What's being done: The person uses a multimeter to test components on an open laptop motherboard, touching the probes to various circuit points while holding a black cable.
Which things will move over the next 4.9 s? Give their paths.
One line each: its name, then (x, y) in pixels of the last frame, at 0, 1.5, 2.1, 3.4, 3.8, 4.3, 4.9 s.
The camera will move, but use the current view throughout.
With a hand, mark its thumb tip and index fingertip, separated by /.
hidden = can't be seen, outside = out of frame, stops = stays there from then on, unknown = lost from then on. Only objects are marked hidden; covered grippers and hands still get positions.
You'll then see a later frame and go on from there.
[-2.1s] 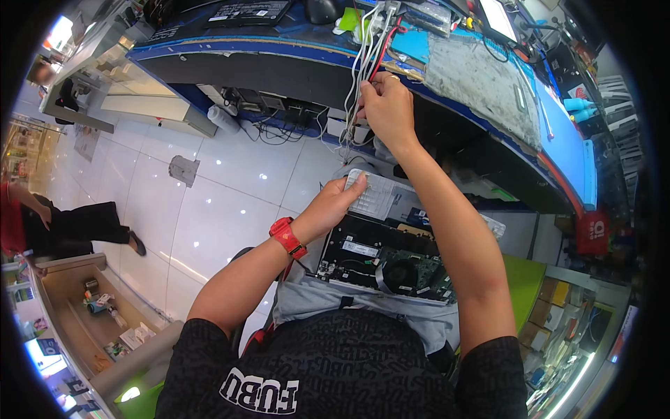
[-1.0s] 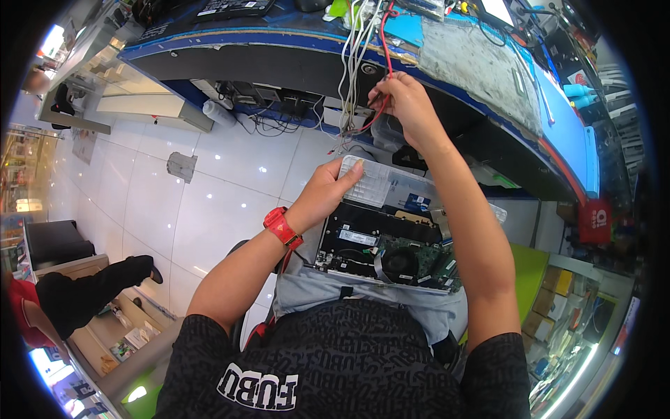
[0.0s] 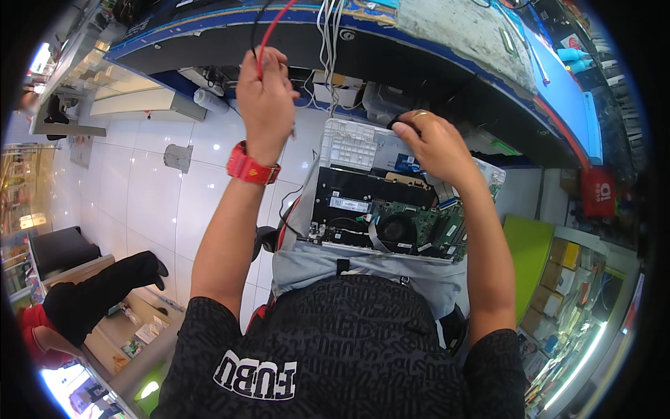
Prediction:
open silver laptop with exposed motherboard: (401, 193) (397, 191) (404, 163) (399, 173) stops
multimeter probe with red lead: (268, 100) (463, 170) (469, 155) (382, 143) (362, 136) (341, 129) (338, 141)
multimeter probe with black lead: (274, 100) (475, 144) (486, 142) (395, 138) (385, 133) (439, 153) (422, 127)
left hand: (266, 49)/(284, 60) (389, 142)/(380, 134) (392, 114)/(384, 113) (361, 169)/(350, 150) (355, 167)/(352, 157) (350, 149)/(349, 146) (357, 152)/(354, 151)
right hand: (398, 125)/(405, 122) (472, 143)/(454, 145) (477, 152)/(465, 146) (374, 143)/(379, 148) (366, 138)/(365, 142) (425, 154)/(421, 152) (401, 140)/(405, 144)

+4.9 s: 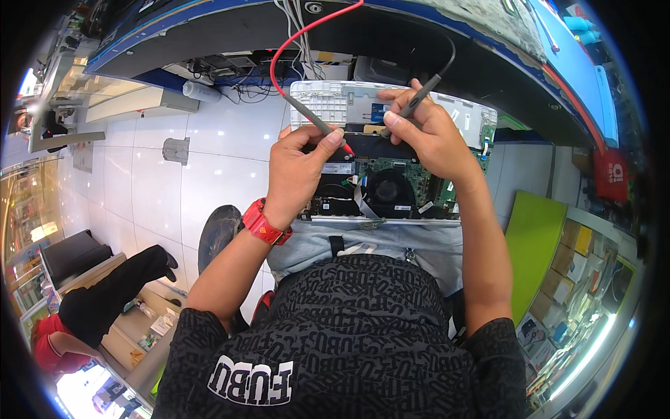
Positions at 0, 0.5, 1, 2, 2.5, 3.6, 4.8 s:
multimeter probe with black lead: (414, 103) (404, 129) stops
right hand: (389, 118)/(394, 122) (378, 144)/(387, 141) stops

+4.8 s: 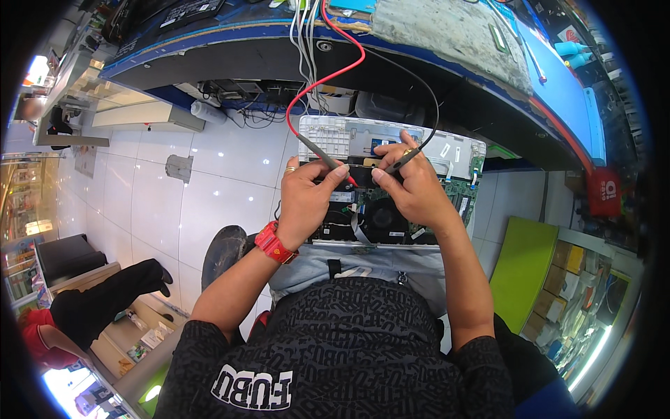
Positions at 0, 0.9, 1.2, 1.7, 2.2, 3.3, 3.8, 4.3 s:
multimeter probe with red lead: (327, 159) (326, 158) (322, 156) (317, 151) (336, 143) (404, 163) (414, 174) (408, 177)
multimeter probe with black lead: (399, 163) (399, 163) (373, 174) (310, 160) (340, 151) (326, 158) (323, 172) (323, 170)
left hand: (346, 169)/(344, 175) (346, 169)/(345, 172) (339, 164)/(339, 171) (325, 175)/(338, 162) (330, 173)/(334, 168) (344, 178)/(342, 177) (350, 182)/(348, 175) (350, 180)/(348, 177)
right hand: (376, 173)/(384, 169) (376, 173)/(384, 168) (357, 194)/(368, 181) (324, 186)/(323, 152) (337, 166)/(344, 166) (394, 170)/(398, 175) (395, 174)/(395, 177) (388, 178)/(390, 181)

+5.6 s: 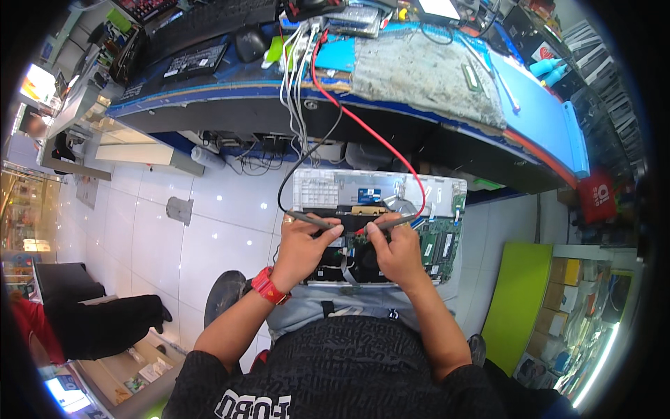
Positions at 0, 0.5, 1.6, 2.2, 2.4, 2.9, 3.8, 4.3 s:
multimeter probe with red lead: (389, 223) (388, 224) (387, 225) (389, 222) (391, 219) (390, 234) (383, 243) (382, 240)
multimeter probe with black lead: (315, 221) (315, 221) (316, 221) (315, 219) (316, 218) (310, 222) (317, 229) (307, 238)
left hand: (340, 231)/(337, 226) (341, 231)/(339, 226) (338, 231)/(336, 224) (341, 230)/(339, 224) (338, 227)/(335, 225) (333, 240)/(329, 232) (338, 244)/(335, 237) (333, 247)/(329, 242)
right hand: (370, 228)/(376, 228) (371, 227)/(376, 225) (369, 228)/(375, 228) (370, 228)/(376, 228) (374, 223)/(376, 225) (372, 238)/(374, 236) (363, 250)/(368, 246) (362, 246)/(368, 241)

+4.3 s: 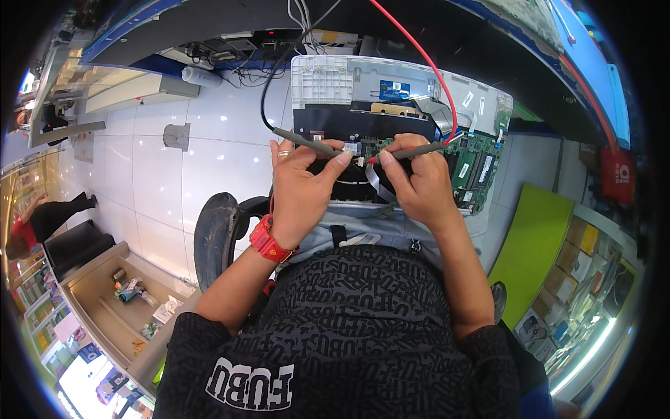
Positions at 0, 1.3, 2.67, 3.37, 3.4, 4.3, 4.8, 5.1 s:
multimeter probe with black lead: (312, 146) (325, 169) (323, 172) (328, 177) (327, 178) (327, 188) (330, 189) (332, 191)
left hand: (345, 157)/(340, 152) (358, 173)/(352, 165) (351, 174)/(345, 161) (355, 178)/(351, 166) stops

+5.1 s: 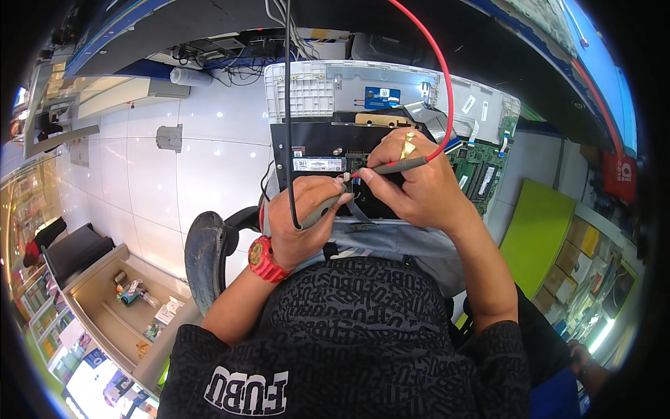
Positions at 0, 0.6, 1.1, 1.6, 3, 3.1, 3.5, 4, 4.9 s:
open silver laptop with exposed motherboard: (388, 141) (388, 141) (388, 141) (388, 138) (407, 138) (406, 134) (417, 95) (416, 116) (428, 101)
multimeter probe with red lead: (394, 167) (394, 167) (395, 164) (418, 100) (417, 73) (417, 80) (441, 43) (457, 65) (392, 141)
multimeter probe with black lead: (320, 209) (323, 210) (322, 209) (323, 206) (321, 206) (316, 221) (313, 202) (307, 195) (358, 223)
left hand: (344, 198)/(339, 189) (345, 197)/(339, 186) (344, 195)/(339, 184) (343, 193)/(338, 183) (354, 196)/(346, 185) (350, 200)/(347, 192) (348, 170)/(358, 162) (350, 176)/(353, 169) (349, 227)/(367, 217)
right hand: (368, 176)/(378, 169) (368, 174)/(378, 170) (370, 172)/(380, 169) (387, 112)/(408, 107) (401, 90)/(429, 87) (403, 98)/(427, 91) (420, 57)/(452, 59) (421, 83)/(436, 76) (344, 131)/(328, 146)

